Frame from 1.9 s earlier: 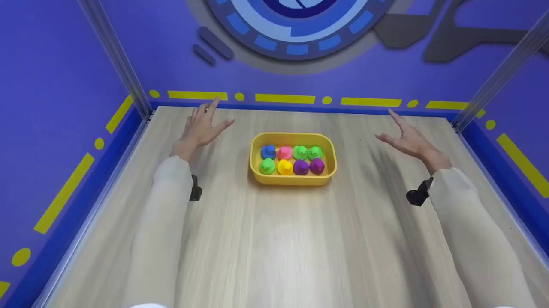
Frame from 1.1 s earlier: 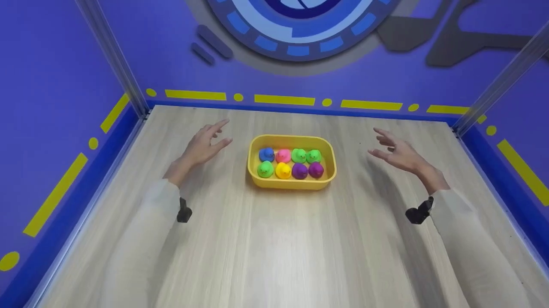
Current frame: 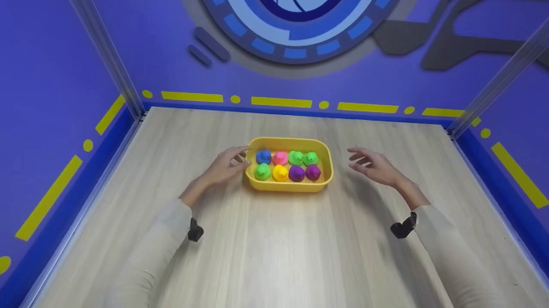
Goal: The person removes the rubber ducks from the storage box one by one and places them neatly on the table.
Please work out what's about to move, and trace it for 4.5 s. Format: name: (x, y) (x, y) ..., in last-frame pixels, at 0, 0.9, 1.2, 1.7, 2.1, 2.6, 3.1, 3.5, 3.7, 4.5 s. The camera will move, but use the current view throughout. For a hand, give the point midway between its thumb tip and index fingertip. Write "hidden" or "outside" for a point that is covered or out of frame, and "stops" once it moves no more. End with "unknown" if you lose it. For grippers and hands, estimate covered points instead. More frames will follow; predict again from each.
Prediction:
magenta rubber duck: (313, 173) (313, 173) (313, 173) (313, 173) (313, 173) (311, 172) (311, 171) (312, 169) (314, 167) (318, 157)
right hand: (351, 162) (338, 173) (337, 171) (322, 169) (315, 175) (312, 177) (311, 174) (314, 171) (315, 169) (319, 161)

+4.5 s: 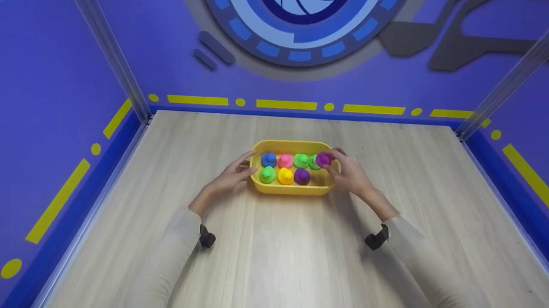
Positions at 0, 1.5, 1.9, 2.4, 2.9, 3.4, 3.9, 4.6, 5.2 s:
magenta rubber duck: (323, 160) (352, 162) (351, 166) (345, 172) stops
right hand: (325, 164) (352, 166) (352, 170) (347, 175) (347, 179) (346, 181) (353, 174) (332, 167) (309, 175)

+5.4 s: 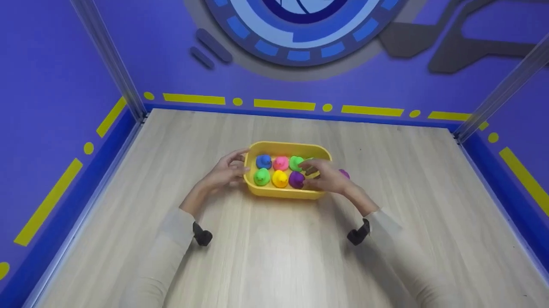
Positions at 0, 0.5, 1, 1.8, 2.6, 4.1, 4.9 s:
purple rubber duck: (296, 180) (297, 180) (297, 179) (304, 171) (314, 167) (354, 163) (363, 169)
right hand: (304, 179) (298, 184) (298, 184) (304, 175) (315, 171) (354, 167) (364, 172)

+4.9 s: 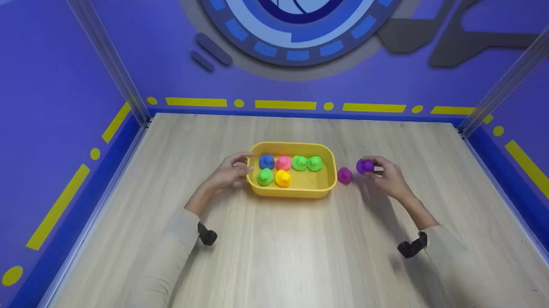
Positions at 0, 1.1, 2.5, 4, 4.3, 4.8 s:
purple rubber duck: (365, 167) (363, 177) (360, 177) hidden (360, 176) (360, 176)
right hand: (367, 170) (366, 180) (363, 176) (323, 164) (308, 165) (292, 176)

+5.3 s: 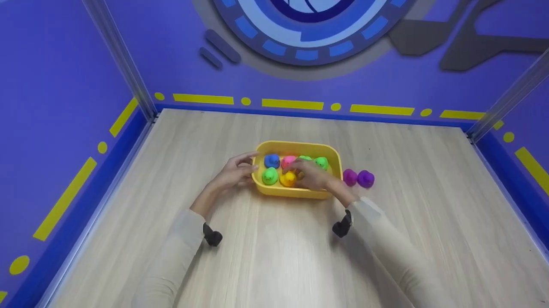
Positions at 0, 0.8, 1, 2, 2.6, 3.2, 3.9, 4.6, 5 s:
yellow rubber duck: (288, 179) (290, 174) (292, 173) (309, 169) (316, 169) (328, 168) (342, 163) (359, 163) (370, 164)
right hand: (291, 181) (290, 176) (292, 176) (309, 174) (316, 175) (327, 172) (342, 167) (359, 167) (371, 168)

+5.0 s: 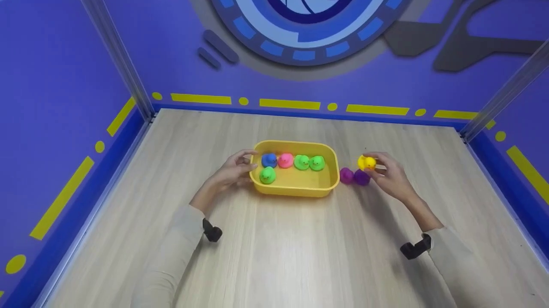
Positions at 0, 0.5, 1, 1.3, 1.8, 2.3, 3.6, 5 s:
yellow rubber duck: (366, 163) (379, 165) (383, 169) (384, 172) (383, 178) (380, 181) (378, 181) hidden
right hand: (367, 166) (379, 168) (384, 171) (386, 175) (385, 181) (381, 185) (381, 174) (324, 159)

